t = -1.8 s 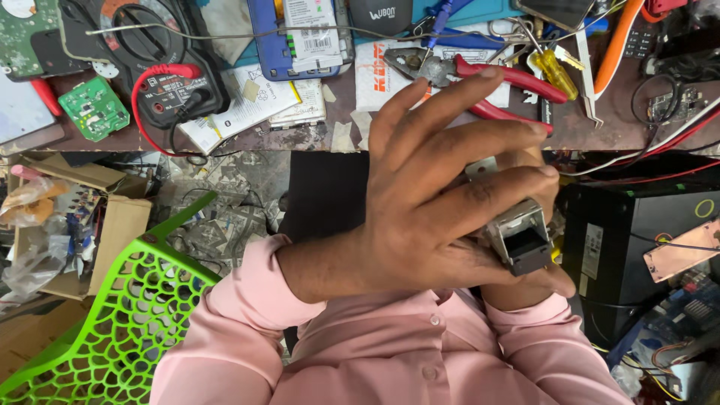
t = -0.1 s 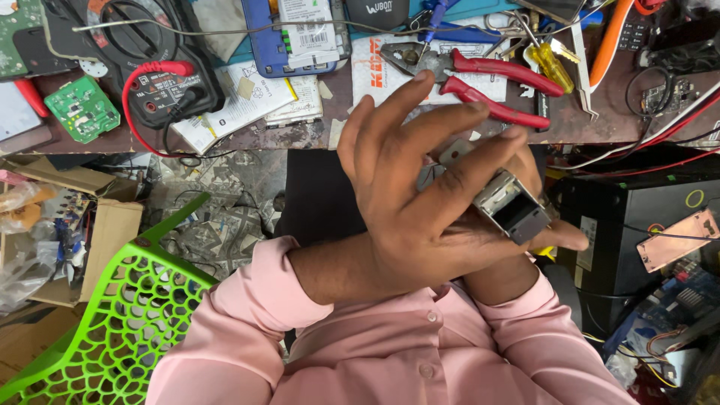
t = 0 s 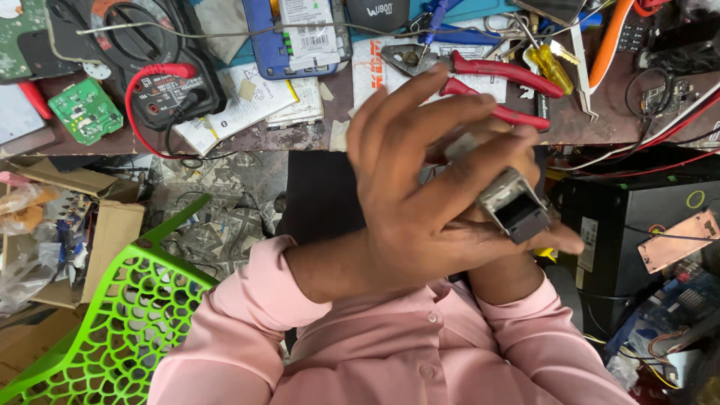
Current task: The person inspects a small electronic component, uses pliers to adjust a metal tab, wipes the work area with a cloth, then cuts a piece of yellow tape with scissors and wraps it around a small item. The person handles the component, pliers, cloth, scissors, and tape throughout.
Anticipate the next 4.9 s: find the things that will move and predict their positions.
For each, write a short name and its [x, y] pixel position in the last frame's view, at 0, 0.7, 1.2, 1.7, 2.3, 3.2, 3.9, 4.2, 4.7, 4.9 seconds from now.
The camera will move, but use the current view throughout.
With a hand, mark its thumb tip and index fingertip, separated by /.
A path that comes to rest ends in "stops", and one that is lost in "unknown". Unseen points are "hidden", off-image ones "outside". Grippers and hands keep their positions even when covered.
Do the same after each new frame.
small metal thermostat switch: [506, 198] [596, 99] [648, 102] [608, 127] [576, 135] [568, 201] [569, 231] [581, 223] stops
left hand: [576, 255]/[526, 132] [607, 94]/[618, 67] [636, 102]/[638, 82] [604, 104]/[612, 107] [601, 149]/[596, 97] [579, 244]/[604, 128] [575, 251]/[605, 181] [591, 229]/[611, 169] [599, 228]/[605, 166] [600, 229]/[604, 165]
right hand: [517, 194]/[473, 143] [600, 139]/[640, 120] [651, 119]/[696, 116] [613, 123]/[648, 132] [596, 127]/[545, 107] [529, 175]/[513, 151] [525, 189]/[528, 172] [535, 190]/[542, 170] [549, 177]/[535, 163] [536, 176]/[538, 164]

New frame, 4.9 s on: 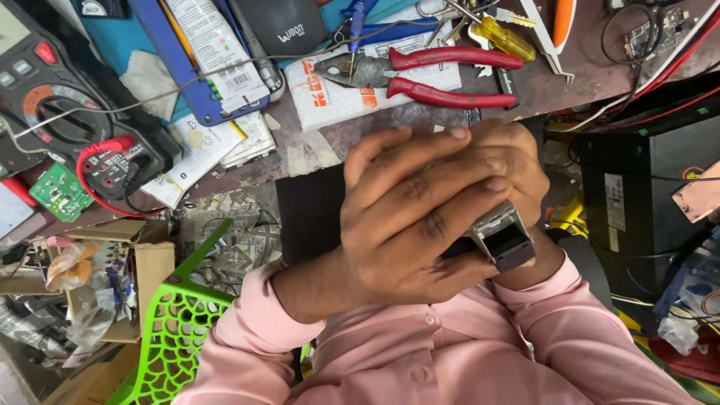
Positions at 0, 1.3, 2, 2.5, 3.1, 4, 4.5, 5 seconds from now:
small metal thermostat switch: [501, 233] [489, 211] [479, 198] [492, 208] [492, 213] [477, 202] [465, 190] [407, 127]
left hand: [512, 249]/[496, 181] [488, 207]/[478, 178] [464, 209]/[452, 181] [480, 224]/[460, 195] [464, 229]/[456, 209] [457, 206]/[453, 178] [455, 196]/[445, 165] [386, 123]/[406, 131]
right hand: [457, 184]/[460, 168] [447, 209]/[435, 208] [460, 183]/[440, 199] [440, 200]/[444, 189] [460, 192]/[452, 208] [461, 174]/[439, 188] [448, 170]/[419, 179] [462, 188]/[444, 185]

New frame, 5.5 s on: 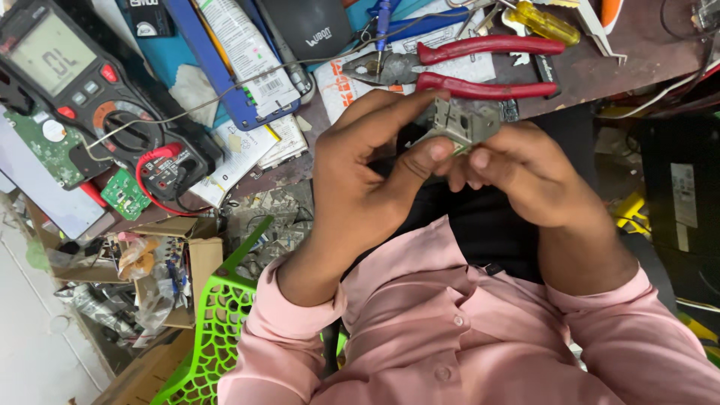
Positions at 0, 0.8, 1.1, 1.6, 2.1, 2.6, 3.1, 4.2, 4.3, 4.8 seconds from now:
small metal thermostat switch: [459, 124] [425, 126] [443, 130] [460, 158] [454, 142] [451, 137] [443, 112] [403, 225] [400, 219] [391, 204]
left hand: [443, 145]/[431, 98] [439, 127]/[417, 95] [440, 144]/[432, 105] [448, 158]/[461, 123] [447, 150]/[450, 110] [433, 134]/[453, 98] [440, 120]/[437, 84] [398, 226]/[406, 200] [402, 224]/[405, 207] [401, 212]/[397, 191]
right hand: [479, 155]/[450, 161] [440, 144]/[449, 135] [456, 155]/[437, 159] [454, 176]/[486, 174] [486, 151]/[454, 164] [472, 165]/[439, 175] [468, 147]/[439, 166] [564, 206]/[583, 168] [594, 262]/[633, 214] [607, 261]/[608, 226]

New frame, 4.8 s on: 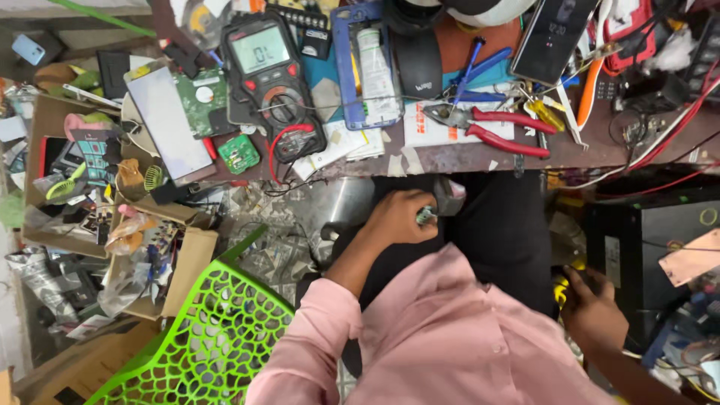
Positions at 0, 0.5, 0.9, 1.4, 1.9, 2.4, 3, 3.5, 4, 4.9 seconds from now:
small metal thermostat switch: [426, 215] [461, 228] [462, 248] [431, 211] [412, 193] [425, 217] [442, 226] [441, 226] [441, 228] [426, 209]
red-handled pliers: [476, 123] [476, 123] [476, 123] [474, 123] [508, 174] [475, 273] [482, 282] [481, 278] [480, 281] [482, 273]
left hand: [433, 221]/[432, 206] [460, 230]/[461, 214] [454, 245]/[463, 233] [423, 207]/[423, 193] [412, 194]/[414, 173] [426, 217]/[431, 192] [445, 229]/[451, 207] [444, 229]/[451, 207] [444, 232]/[451, 209] [430, 217]/[430, 194]
right hand: [565, 293]/[567, 267] [546, 299]/[561, 281] [458, 258]/[446, 265] [485, 152]/[504, 133] [523, 216]/[540, 196] [513, 315]/[509, 305] [526, 328]/[518, 315] [519, 323]/[516, 310] [514, 329]/[510, 311] [513, 321]/[497, 306]

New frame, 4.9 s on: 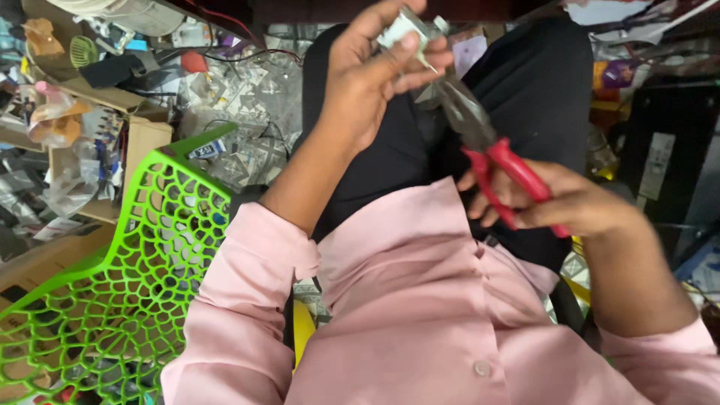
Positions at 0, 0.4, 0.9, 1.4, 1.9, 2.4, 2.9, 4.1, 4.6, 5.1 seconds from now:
small metal thermostat switch: [407, 33] [414, 50] [416, 31] outside outside outside outside stops
red-handled pliers: [487, 154] outside outside outside outside outside stops
left hand: [413, 49]/[418, 11] [423, 61]/[415, 27] [440, 45]/[432, 7] [441, 22]/outside outside outside [528, 49]/[532, 3] [564, 31]/[558, 15] [540, 88]/[535, 81] [562, 58]/[561, 16]
right hand: [522, 223]/[502, 201] [551, 58]/[581, 17] outside outside outside outside [538, 32]/[538, 1] outside unknown

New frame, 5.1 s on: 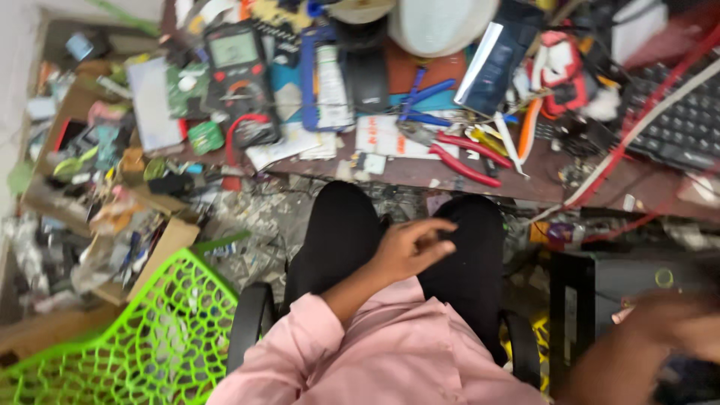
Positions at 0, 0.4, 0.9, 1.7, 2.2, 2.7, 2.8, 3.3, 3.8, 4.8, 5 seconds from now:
white cloth cap: [441, 20] [441, 20] [441, 20] [608, 97] [482, 174] [473, 178] [471, 178] [475, 173] [499, 172] [388, 114] [404, 164]
folded black sandpaper sheet: hidden [435, 234] [386, 230] [387, 219] [387, 212] [407, 216] [415, 224] [454, 247] [455, 229] [375, 208] [405, 263]
left hand: [450, 247]/[450, 224] [425, 225]/[427, 222] [389, 224]/[386, 216] [396, 257]/[379, 250] [375, 225]/[378, 223] [396, 241]/[404, 229] [404, 246]/[416, 233] [441, 243]/[459, 237] [431, 220]/[430, 215] [382, 211]/[383, 196] [390, 251]/[397, 234]

